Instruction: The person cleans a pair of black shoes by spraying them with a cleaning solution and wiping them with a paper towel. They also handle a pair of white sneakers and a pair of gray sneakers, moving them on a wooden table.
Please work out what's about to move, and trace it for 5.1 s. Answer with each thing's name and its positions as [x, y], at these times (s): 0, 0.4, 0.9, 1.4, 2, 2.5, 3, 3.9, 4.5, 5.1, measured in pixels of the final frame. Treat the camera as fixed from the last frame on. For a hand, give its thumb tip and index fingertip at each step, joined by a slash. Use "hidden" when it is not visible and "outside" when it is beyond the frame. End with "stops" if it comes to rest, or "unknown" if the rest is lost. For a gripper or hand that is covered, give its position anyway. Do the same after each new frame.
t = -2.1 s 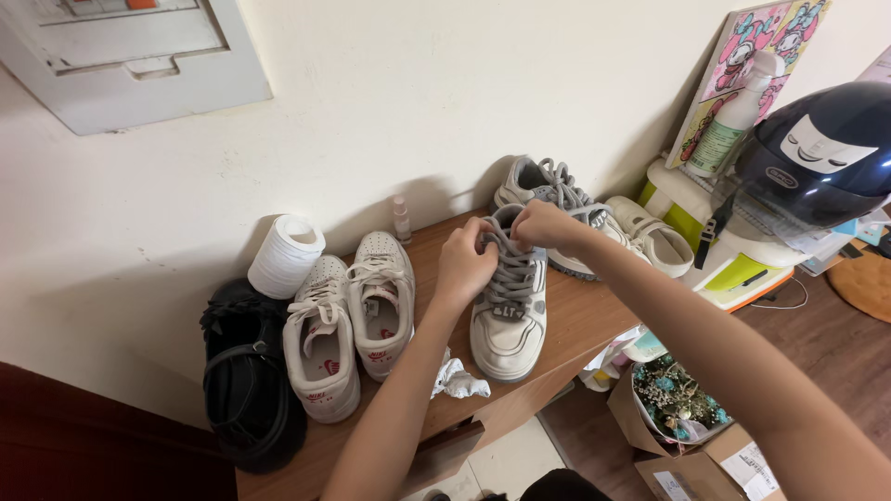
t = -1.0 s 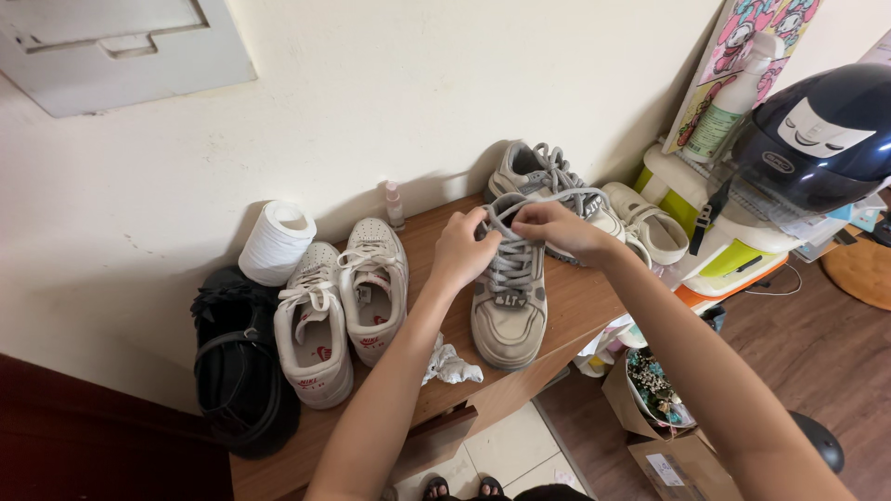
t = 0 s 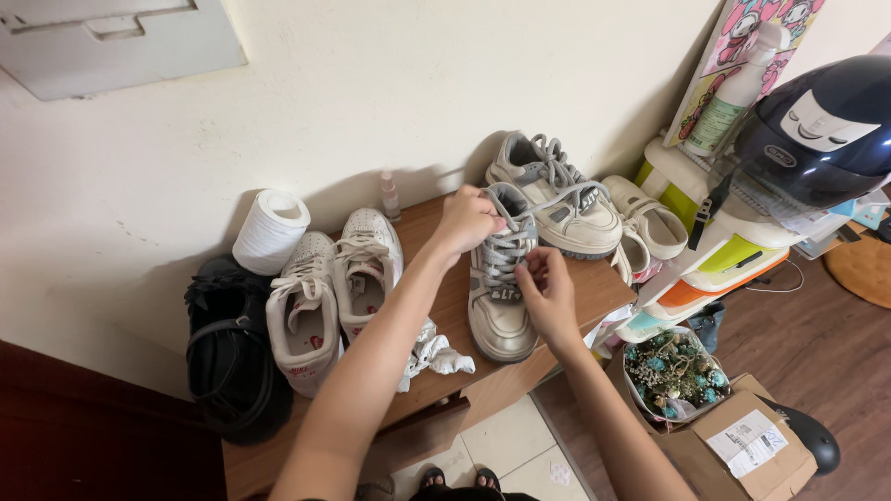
left hand: [503, 224]/[498, 227] [492, 218]/[488, 224] [474, 214]/[470, 206] [476, 252]/[469, 257] [480, 256]/[479, 246] [476, 252]/[472, 245] [480, 257]/[480, 245] [471, 249]/[472, 241] [473, 230]/[487, 221] [465, 240]/[483, 231]
right hand: [518, 267]/[527, 260] [514, 263]/[519, 257] [518, 250]/[520, 245] [517, 249]/[519, 246] [505, 264]/[504, 255] [521, 241]/[514, 242] [518, 253]/[517, 247] [518, 221]/[506, 231] [506, 242]/[503, 237] [528, 215]/[527, 214]

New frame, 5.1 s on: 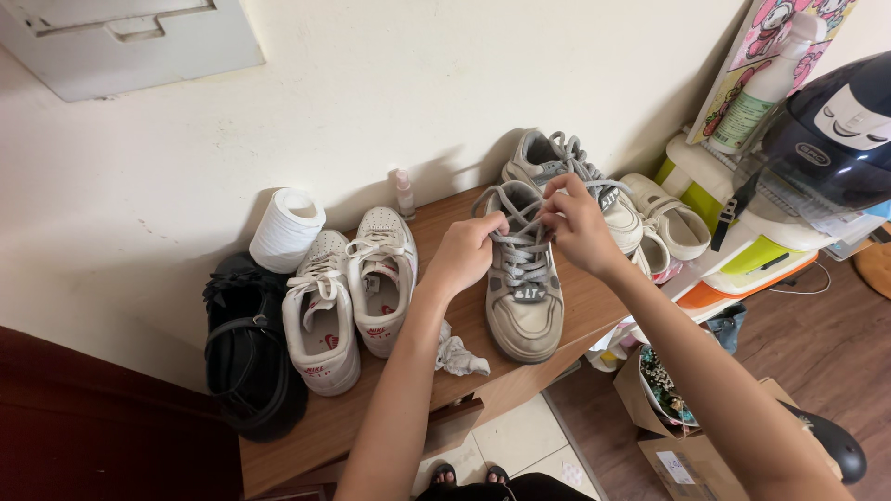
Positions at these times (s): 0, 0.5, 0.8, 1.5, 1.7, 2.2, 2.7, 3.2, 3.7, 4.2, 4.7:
left hand: [484, 239]/[502, 230] [518, 240]/[522, 233] [513, 240]/[516, 239] [527, 236]/[521, 235] [516, 229]/[511, 232] [505, 223]/[500, 214] [498, 257]/[500, 243] [504, 259]/[501, 253] [482, 251]/[491, 247] [523, 244]/[516, 242] [530, 236]/[526, 232]
right hand: [549, 214]/[547, 213] [551, 256]/[549, 246] [562, 248]/[557, 241] [536, 231]/[532, 234] [539, 230]/[541, 240] [540, 242]/[538, 215] [522, 249]/[521, 242] [530, 252]/[527, 249] [534, 256]/[530, 248] [555, 223]/[550, 202] [544, 246]/[526, 228]

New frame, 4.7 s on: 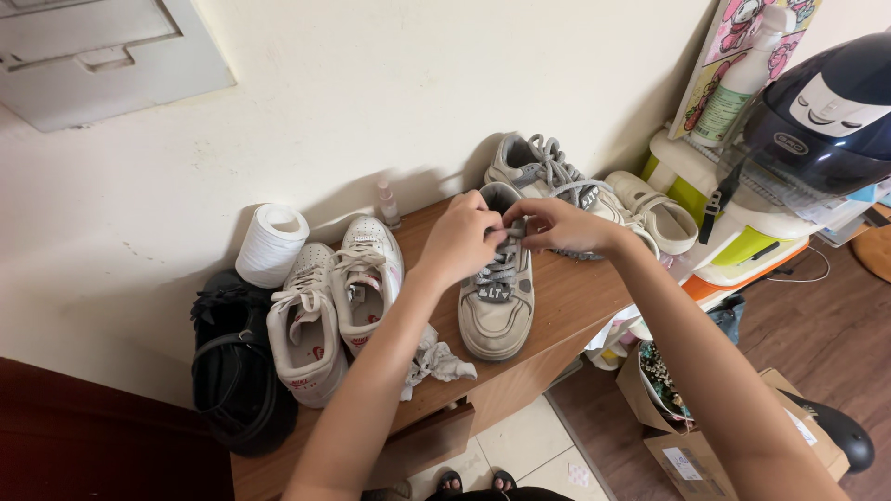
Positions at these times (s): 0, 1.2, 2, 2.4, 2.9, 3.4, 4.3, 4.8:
left hand: [505, 236]/[501, 233] [472, 200]/[472, 199] [477, 229]/[481, 222] [461, 215]/[468, 211] [460, 231]/[466, 216] [481, 229]/[472, 224] [453, 203]/[447, 199] [465, 220]/[461, 212]
right hand: [520, 246]/[503, 229] [519, 236]/[502, 212] [510, 229]/[494, 236] [486, 210]/[486, 212] [486, 201]/[485, 199] [503, 177]/[504, 172] [503, 230]/[503, 228] [486, 224]/[482, 229]

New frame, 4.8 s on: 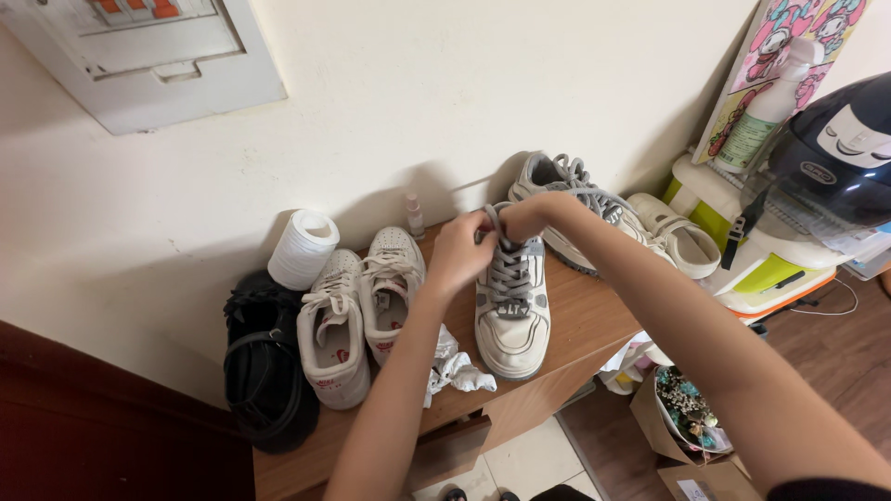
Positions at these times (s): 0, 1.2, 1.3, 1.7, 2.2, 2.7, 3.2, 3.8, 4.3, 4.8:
left hand: [497, 234]/[493, 226] [551, 318]/[479, 277] [552, 312]/[479, 277] [538, 300]/[474, 272] [536, 296]/[487, 265] [540, 310]/[471, 261] [529, 311]/[468, 258] [493, 230]/[487, 219] [502, 240]/[504, 208] [525, 225]/[531, 218]
right hand: [513, 240]/[508, 244] [509, 244]/[506, 247] [505, 239]/[503, 247] [489, 261]/[516, 252] [489, 252]/[496, 258] [528, 222]/[525, 212] [523, 286]/[530, 292] [524, 233]/[503, 222] [534, 226]/[530, 224] [528, 245]/[534, 241]

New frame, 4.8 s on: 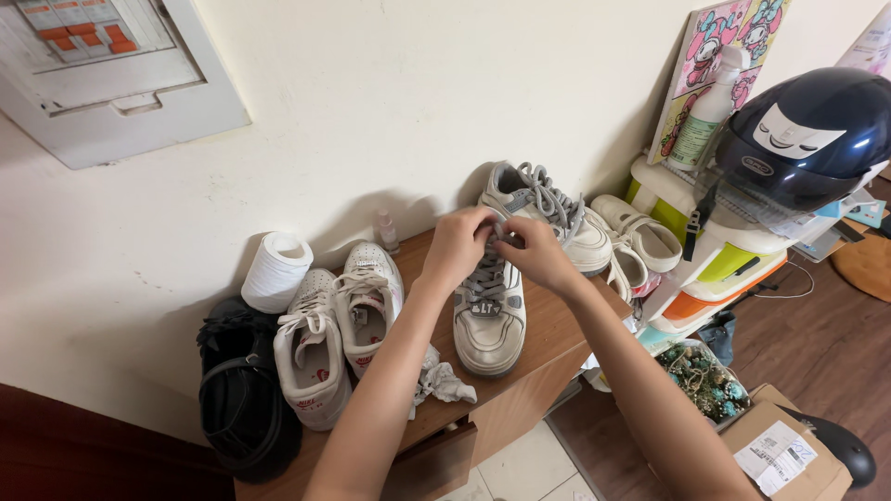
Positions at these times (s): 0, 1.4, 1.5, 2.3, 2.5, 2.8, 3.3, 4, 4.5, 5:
left hand: [490, 228]/[495, 221] [397, 226]/[381, 220] [442, 252]/[425, 220] [440, 235]/[439, 238] [462, 219]/[468, 229] [465, 220]/[477, 228] [466, 234]/[473, 216] [471, 244]/[479, 241] [479, 223]/[486, 228] [472, 240]/[474, 231]
right hand: [496, 247]/[502, 243] [500, 234]/[501, 235] [498, 236]/[499, 237] [523, 228]/[521, 238] [525, 218]/[512, 228] [504, 222]/[493, 226] [490, 243]/[473, 235] [479, 235]/[475, 228] [493, 248]/[480, 233] [491, 241]/[486, 237]

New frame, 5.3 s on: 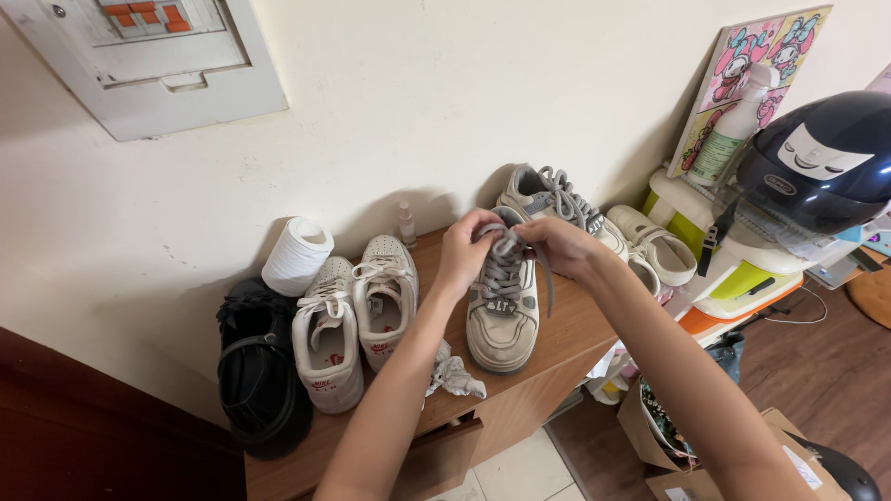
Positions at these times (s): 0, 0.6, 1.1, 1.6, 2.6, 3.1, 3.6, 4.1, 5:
gray and white sneaker: [503, 296] [502, 296] [503, 289] [503, 289] [515, 269] [521, 274] [512, 278] [531, 273] [559, 244]
gray and white sneaker: [568, 217] [568, 217] [568, 217] [568, 217] [588, 217] [564, 238] [559, 254] [576, 237] [622, 238]
left hand: [496, 230]/[498, 224] [487, 236]/[482, 233] [451, 227]/[453, 239] [494, 228]/[496, 228] [547, 156]/[542, 153] [522, 171]/[521, 168] [477, 221]/[474, 226] [487, 218]/[483, 209] [538, 180]/[528, 163]
right hand: [517, 230]/[510, 239] [529, 222]/[523, 226] [552, 229]/[549, 223] [586, 200]/[590, 187] [528, 314]/[538, 268] [560, 204]/[566, 189] [529, 213]/[522, 213] [512, 211]/[528, 204] [583, 195]/[599, 207]

